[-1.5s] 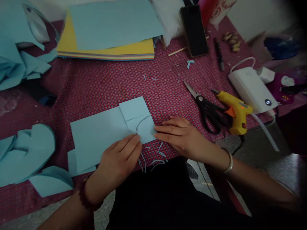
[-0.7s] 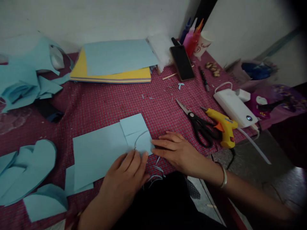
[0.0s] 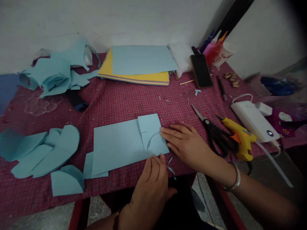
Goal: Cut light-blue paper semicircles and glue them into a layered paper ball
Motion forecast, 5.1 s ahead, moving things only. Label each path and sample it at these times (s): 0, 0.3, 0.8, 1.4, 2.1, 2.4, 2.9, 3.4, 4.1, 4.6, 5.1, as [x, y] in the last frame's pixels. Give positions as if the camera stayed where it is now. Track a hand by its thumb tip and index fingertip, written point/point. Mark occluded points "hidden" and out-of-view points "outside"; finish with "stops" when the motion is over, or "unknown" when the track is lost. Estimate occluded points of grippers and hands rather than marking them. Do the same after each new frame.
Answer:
large light-blue paper sheet: [126, 142] [126, 142] [126, 142] [126, 142] [126, 142] [126, 142] [136, 119] [138, 105] [127, 93] [121, 107] [137, 126]
light-blue quarter-circle paper piece: [157, 144] [157, 144] [157, 143] [158, 143] [158, 143] [157, 143] [165, 141] [169, 160] [164, 168] [111, 138] [128, 157]
left hand: [173, 188]/[163, 158] [173, 183]/[165, 156] [175, 173]/[166, 156] [150, 164]/[159, 162] [156, 168]/[162, 168] [155, 167]/[162, 166] [175, 188]/[175, 196] [159, 172]/[161, 179] [154, 164]/[146, 146] [129, 136]/[123, 124] [133, 153]/[125, 147]
right hand: [168, 142]/[160, 135] [166, 144]/[160, 131] [171, 147]/[163, 131] [163, 134]/[161, 129] [163, 130]/[160, 125] [156, 144]/[160, 143] [164, 143]/[168, 139] [173, 162]/[169, 150] [177, 168]/[169, 148] [211, 143]/[207, 131] [215, 140]/[212, 125]

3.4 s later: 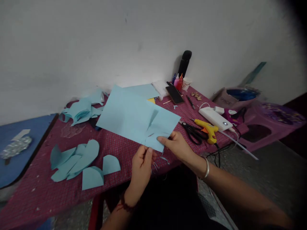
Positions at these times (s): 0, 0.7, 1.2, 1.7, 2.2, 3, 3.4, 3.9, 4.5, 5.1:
large light-blue paper sheet: [137, 117] [130, 112] [127, 120] [138, 131] [142, 137] [151, 145] [152, 146] [154, 146] [155, 148] [160, 149]
black-handled scissors: [189, 130] [189, 130] [189, 130] [187, 128] [193, 160] [187, 175] [187, 176] [188, 176] [190, 180] [189, 181]
light-blue quarter-circle paper piece: [156, 141] [153, 143] [126, 130] [134, 145] [145, 150] [159, 163] [159, 163] [159, 164] [160, 166] [164, 171]
left hand: [152, 148]/[154, 155] [147, 140]/[143, 134] [134, 127]/[130, 125] [137, 142]/[132, 139] [147, 146]/[141, 138] [163, 159]/[159, 151] [164, 158]/[160, 150] [164, 159]/[162, 152] [166, 163]/[164, 156] [169, 167]/[169, 164]
right hand: [157, 139]/[156, 137] [157, 139]/[156, 135] [184, 134]/[182, 128] [192, 135]/[189, 126] [198, 174]/[185, 147] [194, 190]/[175, 169] [193, 191]/[176, 168] [194, 194]/[179, 171] [196, 198]/[180, 176] [197, 198]/[179, 178]

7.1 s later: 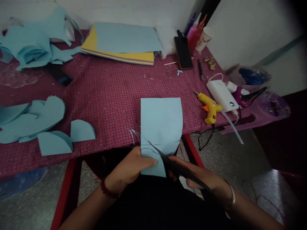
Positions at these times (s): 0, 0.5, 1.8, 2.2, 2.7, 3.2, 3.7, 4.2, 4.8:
large light-blue paper sheet: [161, 127] [163, 126] [165, 129] [163, 128] [164, 126] [162, 127] [166, 126] [164, 126] [172, 126]
light-blue quarter-circle paper piece: [154, 162] [155, 163] [154, 162] [153, 163] [154, 170] [155, 169] [150, 167] [154, 169] [152, 169]
left hand: [160, 163]/[162, 156] [160, 165]/[161, 159] [156, 165]/[154, 162] [156, 166]/[156, 161] [156, 173]/[158, 167] [155, 173]/[156, 167] [147, 169]/[147, 168] [153, 174]/[156, 167] [148, 171]/[152, 168]
right hand: [189, 188]/[164, 162] [187, 190]/[165, 159] [183, 184]/[166, 161] [179, 187]/[163, 158] [175, 192]/[160, 160] [174, 188]/[160, 162] [176, 184]/[161, 160] [175, 187]/[160, 160] [178, 182]/[163, 159]

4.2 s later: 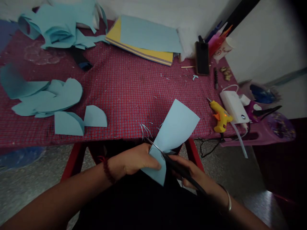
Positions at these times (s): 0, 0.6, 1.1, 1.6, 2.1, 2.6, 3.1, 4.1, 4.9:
large light-blue paper sheet: [176, 127] [184, 127] [187, 118] [160, 74] [152, 83] [152, 83] [153, 82] [182, 68] [180, 43]
black-handled scissors: [175, 165] [177, 163] [178, 147] [156, 103] [167, 100] [186, 99] [187, 101] stops
light-blue quarter-circle paper piece: [157, 167] [155, 166] [155, 153] [133, 97] [126, 80] [124, 76] [119, 77] stops
left hand: [160, 170]/[162, 164] [155, 166]/[158, 165] [154, 152]/[157, 151] [135, 95]/[139, 91] [131, 78]/[134, 80] [121, 74]/[123, 72] [139, 109]/[147, 109] [137, 75]/[135, 72] [137, 60]/[142, 66]
right hand: [180, 186]/[165, 159] [183, 182]/[168, 158] [187, 163]/[170, 143] [161, 96]/[149, 95] [170, 93]/[166, 82] [190, 97]/[190, 89] [169, 97]/[165, 89] [177, 72]/[174, 75] [180, 60]/[175, 60]

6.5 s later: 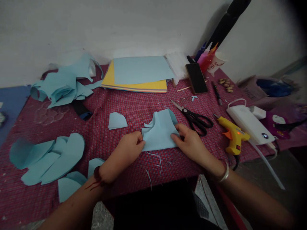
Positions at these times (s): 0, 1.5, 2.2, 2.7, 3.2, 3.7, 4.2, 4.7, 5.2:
light-blue quarter-circle paper piece: [117, 121] [117, 121] [118, 121] [136, 123] [149, 141] stops
left hand: [143, 142]/[141, 145] [127, 130]/[126, 133] [108, 128]/[115, 129] [125, 131]/[131, 126] [135, 148]/[141, 141] [143, 151]/[148, 147] [142, 149]/[150, 149] [143, 152]/[147, 148] [144, 152]/[147, 152]
right hand: [173, 135]/[172, 134] [159, 158]/[149, 150] [160, 156]/[150, 148] [158, 157]/[150, 148] [163, 151]/[154, 142] [163, 151]/[153, 137] [163, 150]/[153, 143] stops

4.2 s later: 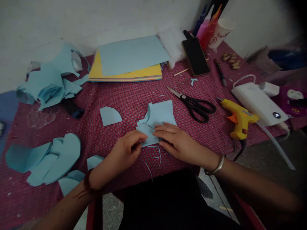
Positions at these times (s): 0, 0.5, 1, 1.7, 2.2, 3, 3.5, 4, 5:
left hand: [139, 143]/[147, 142] [140, 146]/[144, 141] [141, 146]/[144, 145] [141, 147]/[145, 151] [142, 147]/[145, 150] [139, 143]/[136, 148] [138, 132]/[137, 133] [138, 127]/[136, 129] [141, 127]/[142, 130]
right hand: [160, 142]/[150, 136] [159, 141]/[151, 134] [160, 143]/[152, 136] [160, 142]/[151, 135] [160, 141]/[152, 136] [162, 140]/[160, 136] [162, 140]/[161, 138] [163, 139]/[161, 137] [165, 129]/[164, 130]

